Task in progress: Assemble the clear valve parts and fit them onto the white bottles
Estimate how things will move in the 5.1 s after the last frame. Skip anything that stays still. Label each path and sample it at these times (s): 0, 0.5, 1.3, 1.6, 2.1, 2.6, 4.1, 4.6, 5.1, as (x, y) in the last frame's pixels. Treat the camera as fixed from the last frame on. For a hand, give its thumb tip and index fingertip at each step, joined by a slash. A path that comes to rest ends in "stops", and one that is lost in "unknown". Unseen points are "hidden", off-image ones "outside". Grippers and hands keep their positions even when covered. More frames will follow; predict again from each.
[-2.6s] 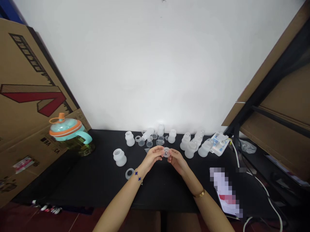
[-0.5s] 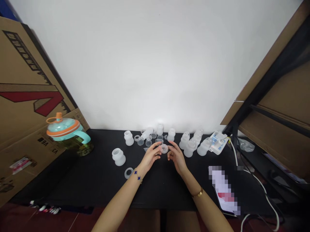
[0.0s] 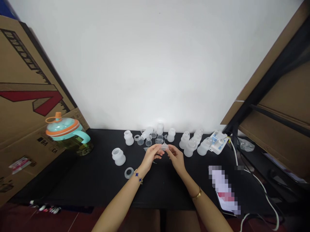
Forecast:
left hand: (161, 145)/(163, 146) (165, 150)/(164, 147) (164, 151)/(163, 151) (164, 151)/(163, 151) (163, 150)/(163, 152) (163, 151)/(162, 153) (163, 151)/(163, 149) (163, 151)/(162, 151) (164, 151)/(161, 153)

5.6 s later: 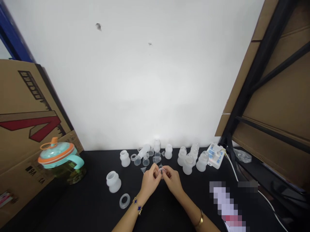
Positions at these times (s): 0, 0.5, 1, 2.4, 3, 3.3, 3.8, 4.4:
left hand: (162, 171)/(159, 174) (162, 170)/(160, 172) (160, 168)/(160, 165) (159, 166)/(159, 165) (161, 168)/(162, 165) (162, 168)/(162, 166) stops
right hand: (162, 170)/(160, 172) (163, 169)/(162, 171) (160, 173)/(159, 165) (160, 171)/(159, 166) (162, 170)/(159, 166) stops

